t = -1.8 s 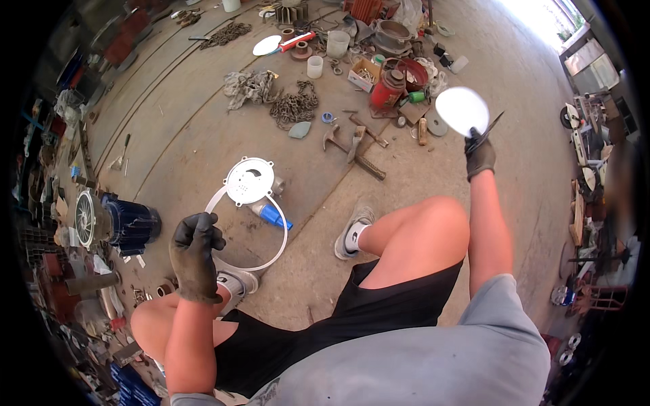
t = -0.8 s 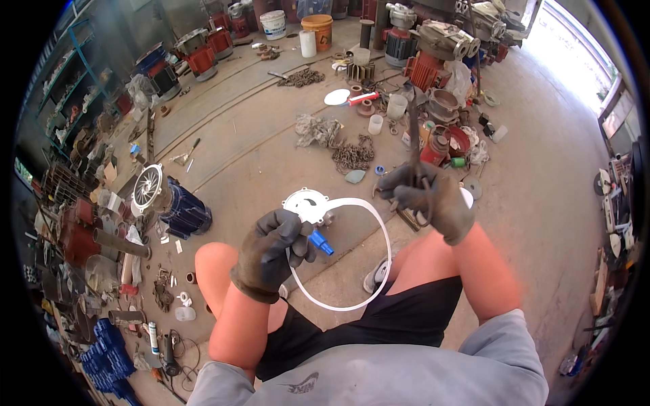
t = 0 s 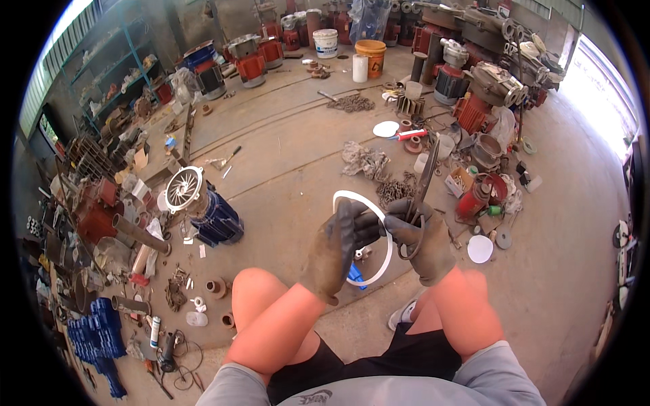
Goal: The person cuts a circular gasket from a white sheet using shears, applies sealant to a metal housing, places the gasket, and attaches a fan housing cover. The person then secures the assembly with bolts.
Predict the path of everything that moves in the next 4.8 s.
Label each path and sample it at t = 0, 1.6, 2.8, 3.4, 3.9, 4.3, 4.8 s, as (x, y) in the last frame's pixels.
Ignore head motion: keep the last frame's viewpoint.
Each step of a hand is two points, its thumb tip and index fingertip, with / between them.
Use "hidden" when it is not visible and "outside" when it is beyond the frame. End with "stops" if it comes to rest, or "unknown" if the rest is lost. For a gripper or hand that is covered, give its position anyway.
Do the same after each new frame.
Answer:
white ring gasket: (362, 238) (311, 243) (308, 242) (305, 240) stops
metal shears: (419, 198) (371, 265) stops
left hand: (344, 203)/(368, 204) (321, 205)/(347, 206) (327, 206)/(348, 210) (318, 200)/(343, 203) (325, 203)/(348, 209) stops
right hand: (387, 222)/(390, 209) (359, 284)/(367, 289) (358, 284)/(370, 285) (357, 284)/(366, 285) (355, 284)/(369, 288) stops

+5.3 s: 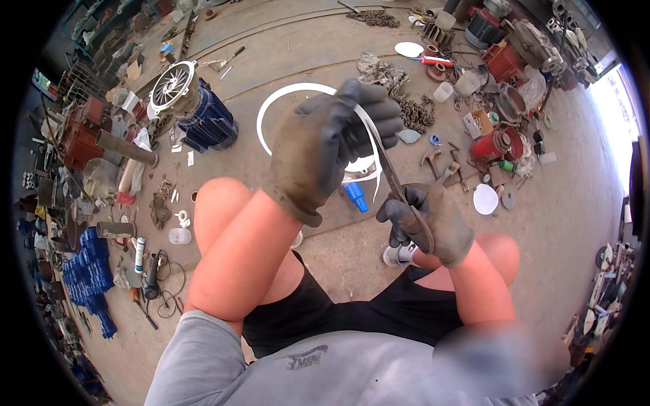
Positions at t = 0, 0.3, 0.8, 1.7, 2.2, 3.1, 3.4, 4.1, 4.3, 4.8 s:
white ring gasket: (317, 132) (318, 132) (319, 132) (308, 136) (309, 133) (319, 144) (316, 144) (320, 147) (320, 154) (319, 155)
metal shears: (395, 183) (393, 182) (395, 184) (390, 189) (389, 188) (389, 192) (392, 197) (393, 201) stops
left hand: (350, 81)/(380, 100) (350, 80)/(380, 96) (356, 85)/(386, 105) (342, 87)/(374, 103) (329, 82)/(366, 96) (349, 97)/(380, 116) (334, 92)/(368, 110) (349, 101)/(377, 121) (351, 103)/(377, 123) (326, 91)/(363, 107)

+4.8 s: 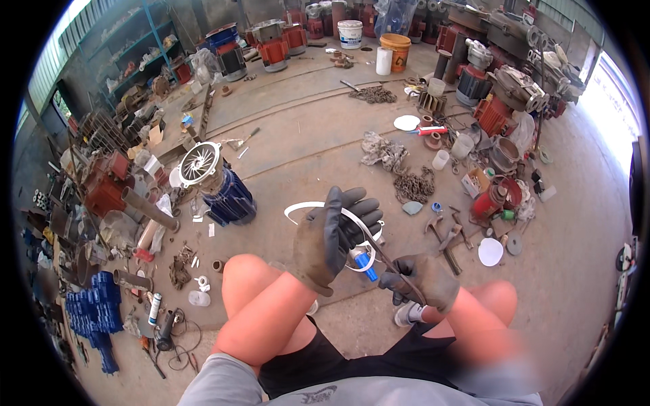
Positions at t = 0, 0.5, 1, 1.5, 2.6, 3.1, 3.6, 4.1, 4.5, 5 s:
left hand: (333, 188)/(362, 195) (349, 193)/(374, 205) (353, 196)/(376, 209) (346, 191)/(371, 201) (350, 192)/(374, 203) (335, 185)/(363, 192) (349, 192)/(375, 202) (348, 191)/(374, 204) stops

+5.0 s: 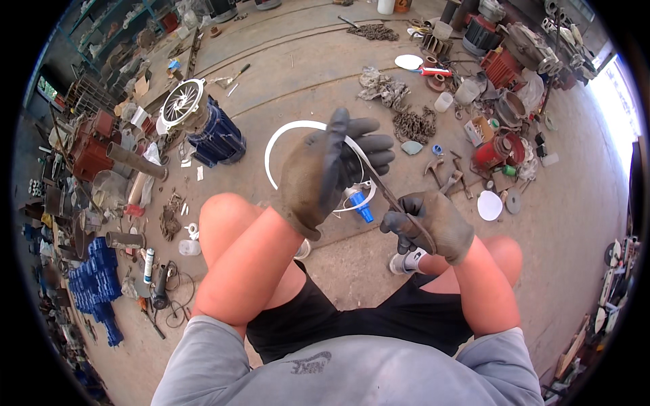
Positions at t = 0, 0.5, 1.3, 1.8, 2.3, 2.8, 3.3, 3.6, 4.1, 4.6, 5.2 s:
white ring gasket: (320, 166) (320, 163) (305, 156) (249, 138) (317, 124) (335, 103) (272, 27) hidden hidden outside outside
metal shears: (394, 202) (394, 202) (507, 151) (477, 216) (487, 214) (487, 214) (487, 214) (487, 214) (487, 214) hidden hidden
left hand: (340, 110)/(372, 127) (345, 114)/(374, 132) (306, 100)/(338, 105) (214, 75)/(247, 65) (293, 98)/(309, 91) (328, 99)/(340, 107) (255, 29)/(272, 34) unknown
right hand: (382, 218)/(388, 225) (380, 218)/(392, 227) (506, 171)/(484, 168) (462, 234)/(463, 237) (482, 226)/(488, 229) (437, 200)/(438, 209) (295, 16)/(315, 14) outside outside outside outside

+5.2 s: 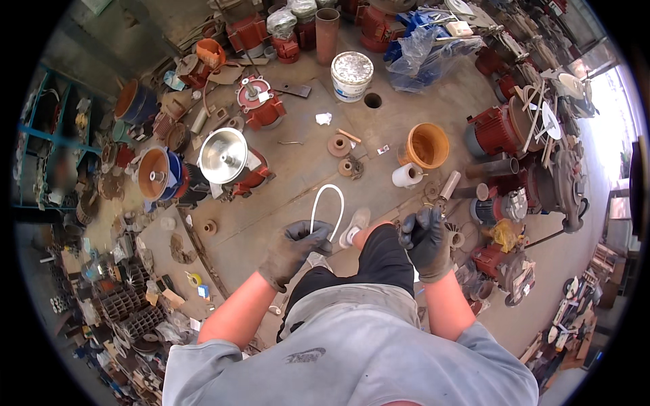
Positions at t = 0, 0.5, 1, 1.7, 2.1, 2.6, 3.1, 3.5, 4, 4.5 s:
white ring gasket: (326, 215) (335, 103) (340, 72) (315, 61) (313, 59) (310, 68) (311, 75) (313, 68) (350, 54) (423, 86)
stained white bucket lid: (351, 68) (351, 68) (354, 65) (350, 13) (329, 19) stops
left hand: (324, 233)/(330, 230) (338, 107)/(342, 112) (343, 74)/(348, 79) (318, 61)/(323, 64) (316, 58)/(321, 62) (310, 67)/(315, 71) (310, 73)/(315, 76) (315, 67)/(319, 72) (347, 50)/(350, 58) (420, 75)/(419, 87)
right hand: (439, 210)/(418, 225) (415, 75)/(414, 89) (354, 91)/(359, 76) (347, 32)/(346, 28) (337, 29)/(334, 25) (347, 81)/(347, 79) (347, 88)/(347, 87) (355, 67)/(356, 64) (415, 54)/(413, 48) (454, 252)/(451, 238)

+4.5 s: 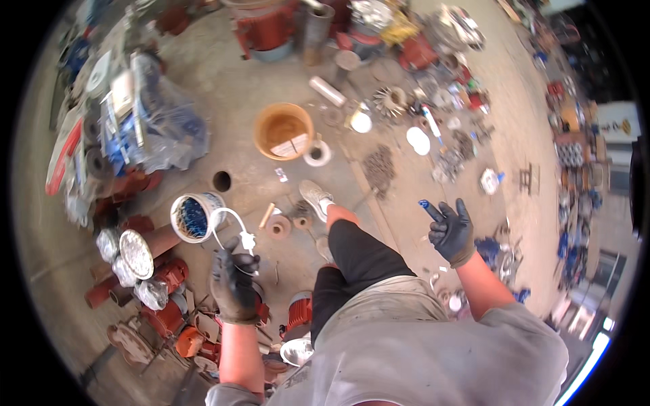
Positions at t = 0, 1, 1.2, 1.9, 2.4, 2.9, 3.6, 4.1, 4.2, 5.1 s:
white ring gasket: (234, 239) (553, 178) (556, 163) (526, 161) (513, 165) (506, 152) stops
left hand: (223, 254)/(235, 240) (555, 176)/(552, 175) (557, 164)/(555, 161) (525, 164)/(523, 165) (513, 167)/(511, 169) (507, 154)/(507, 155) stops
right hand: (456, 200)/(441, 205) (545, 264)/(541, 249) (554, 246)/(548, 228) (519, 208)/(519, 197) (514, 196)/(509, 192) (499, 187)/(495, 186) (497, 181)/(494, 181) (483, 183)/(482, 183) (484, 186)/(483, 186) (491, 192)/(493, 191)

